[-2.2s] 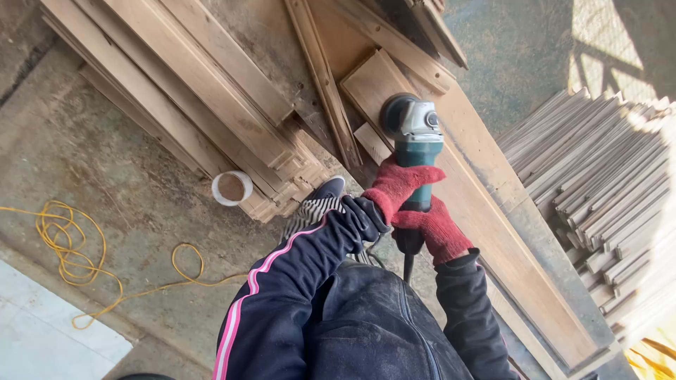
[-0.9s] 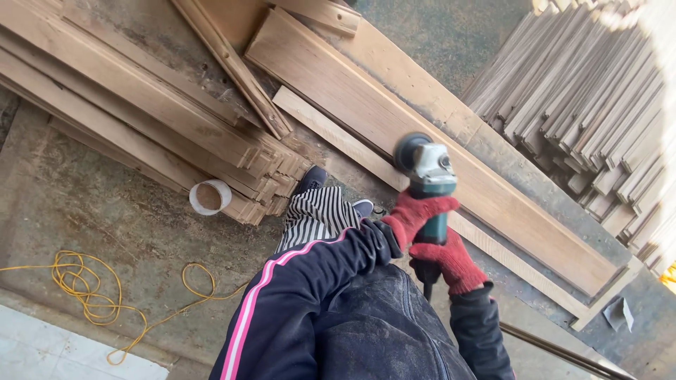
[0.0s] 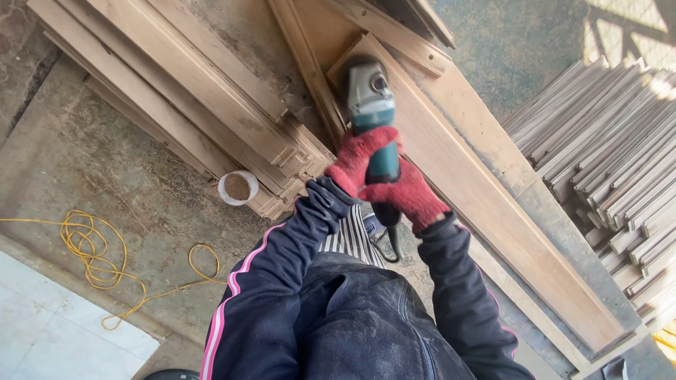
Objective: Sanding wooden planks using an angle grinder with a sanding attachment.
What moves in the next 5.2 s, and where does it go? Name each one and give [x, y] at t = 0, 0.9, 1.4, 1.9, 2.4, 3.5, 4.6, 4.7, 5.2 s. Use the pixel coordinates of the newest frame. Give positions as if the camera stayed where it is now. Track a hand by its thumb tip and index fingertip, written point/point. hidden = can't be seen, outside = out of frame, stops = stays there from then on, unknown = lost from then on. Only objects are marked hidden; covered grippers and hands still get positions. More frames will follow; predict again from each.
teal angle grinder with sanding disc: [376, 133] [452, 228] [359, 119] [463, 228] [382, 94] [477, 215] [424, 160] [406, 147] [384, 140]
left hand: [399, 126]/[387, 124] [471, 236]/[457, 213] [381, 111]/[367, 108] [480, 240]/[469, 220] [401, 94]/[381, 87] [498, 223]/[479, 202] [444, 162]/[429, 150] [424, 147]/[410, 138] [402, 131]/[385, 125]
right hand: [353, 194]/[367, 174] [419, 261]/[428, 246] [336, 165]/[354, 154] [446, 262]/[438, 247] [354, 139]/[366, 129] [443, 245]/[449, 232] [391, 203]/[400, 192] [382, 192]/[390, 181] [365, 185]/[376, 172]

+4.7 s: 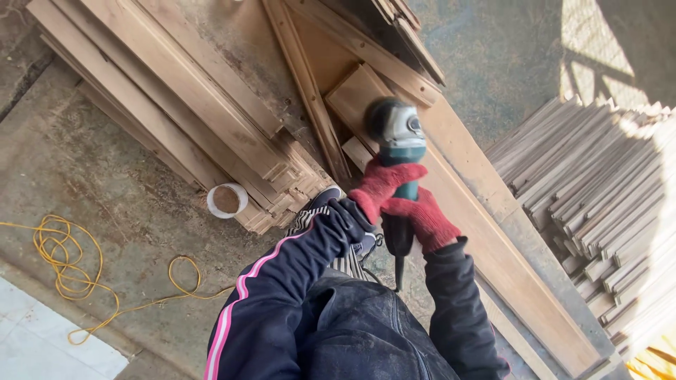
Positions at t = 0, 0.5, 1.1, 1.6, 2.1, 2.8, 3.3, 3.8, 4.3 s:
teal angle grinder with sanding disc: [400, 166] [380, 158] [384, 138] [462, 246] [452, 234] [371, 108] [477, 277] [422, 173] [381, 117]
left hand: [417, 166]/[405, 157] [397, 150]/[382, 143] [409, 134]/[390, 124] [482, 259]/[468, 231] [475, 241]/[462, 217] [389, 106]/[374, 102] [499, 295]/[486, 271] [440, 181]/[423, 165] [394, 119]/[379, 113]
right hand: [375, 208]/[384, 197] [359, 201]/[370, 189] [362, 181]/[372, 172] [444, 271]/[439, 258] [420, 255]/[426, 243] [348, 145]/[360, 141] [452, 296]/[445, 289] [393, 201]/[399, 193] [357, 148]/[369, 143]

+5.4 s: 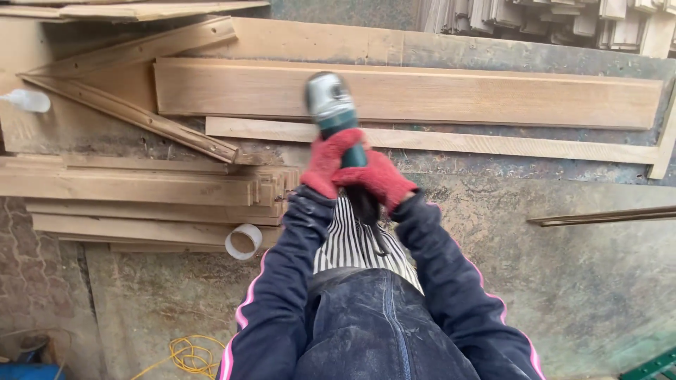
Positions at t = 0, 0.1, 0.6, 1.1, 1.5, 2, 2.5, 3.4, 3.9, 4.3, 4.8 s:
teal angle grinder with sanding disc: [342, 137] [388, 137] [345, 141] [170, 136] [241, 143] [399, 157] [523, 242] [520, 229] [384, 159] [342, 152] [225, 134]
long wide wooden plank: [408, 95] [408, 95] [408, 95] [408, 95] [408, 95] [408, 95] [403, 85] [395, 108] stops
left hand: [358, 125]/[346, 122] [403, 133]/[393, 124] [365, 136]/[355, 126] [187, 124]/[190, 125] [259, 134]/[255, 132] [418, 154]/[407, 138] [413, 54]/[410, 42] [473, 184]/[456, 140] [405, 169]/[400, 159] [369, 168]/[364, 154] [261, 142]/[262, 134]
right hand: [330, 183]/[343, 172] [363, 180]/[373, 166] [313, 181]/[328, 170] [141, 186]/[176, 169] [222, 190]/[247, 173] [371, 191]/[386, 182] [486, 274]/[481, 246] [481, 257]/[488, 230] [355, 201]/[370, 184] [315, 195]/[327, 178] [201, 188]/[208, 175]

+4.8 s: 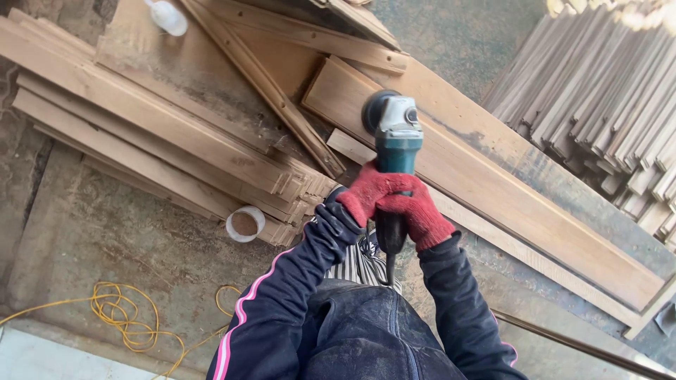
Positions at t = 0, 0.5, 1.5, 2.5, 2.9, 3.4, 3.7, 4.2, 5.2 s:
teal angle grinder with sanding disc: [395, 161] [362, 146] [407, 175] [512, 247] [437, 202] [327, 147] [419, 204] [388, 185] [515, 258]
left hand: [416, 182]/[402, 167] [373, 157]/[370, 150] [426, 192]/[414, 175] [525, 277]/[508, 248] [458, 223]/[442, 201] [344, 157]/[344, 148] [447, 220]/[431, 199] [414, 195]/[401, 179] [525, 289]/[508, 266]
right hand: [373, 210]/[374, 196] [349, 203]/[348, 185] [386, 218]/[385, 205] [483, 272]/[491, 266] [416, 241]/[417, 226] [311, 206]/[309, 184] [397, 246]/[397, 232] [369, 229]/[367, 218] [483, 286]/[487, 274]

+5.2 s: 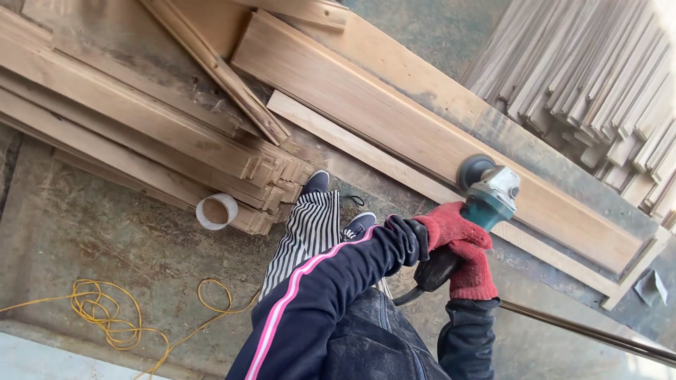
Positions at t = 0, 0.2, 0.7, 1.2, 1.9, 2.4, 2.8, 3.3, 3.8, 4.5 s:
teal angle grinder with sanding disc: [477, 216] [473, 212] [317, 127] [316, 126] [263, 118] [436, 182] [501, 228] [372, 147] [254, 100] [306, 121]
left hand: [485, 244]/[473, 227] [488, 237]/[473, 216] [345, 142]/[336, 133] [350, 134]/[346, 138] [294, 138]/[285, 122] [444, 184]/[435, 184] [503, 255]/[492, 234] [397, 163]/[386, 146] [286, 110]/[280, 103] [330, 134]/[326, 129]
right hand: [447, 247]/[452, 236] [446, 244]/[449, 232] [296, 176]/[295, 163] [294, 177]/[295, 159] [254, 171]/[252, 156] [412, 223]/[412, 207] [466, 244]/[473, 246] [354, 186]/[352, 174] [235, 155]/[234, 138] [299, 176]/[295, 158]

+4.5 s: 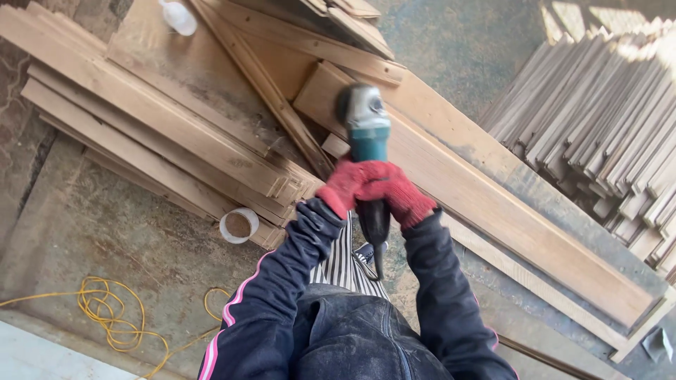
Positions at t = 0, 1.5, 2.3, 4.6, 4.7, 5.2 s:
teal angle grinder with sanding disc: [369, 150] [340, 118] [515, 268] outside outside outside
long wide wooden plank: [473, 198] [473, 198] [473, 198] hidden outside [569, 189]
left hand: [387, 164]/[383, 158] [353, 139]/[349, 127] [516, 285]/[510, 274] unknown
right hand: [358, 200]/[355, 182] [324, 162]/[321, 142] [488, 290]/[493, 268] outside outside outside

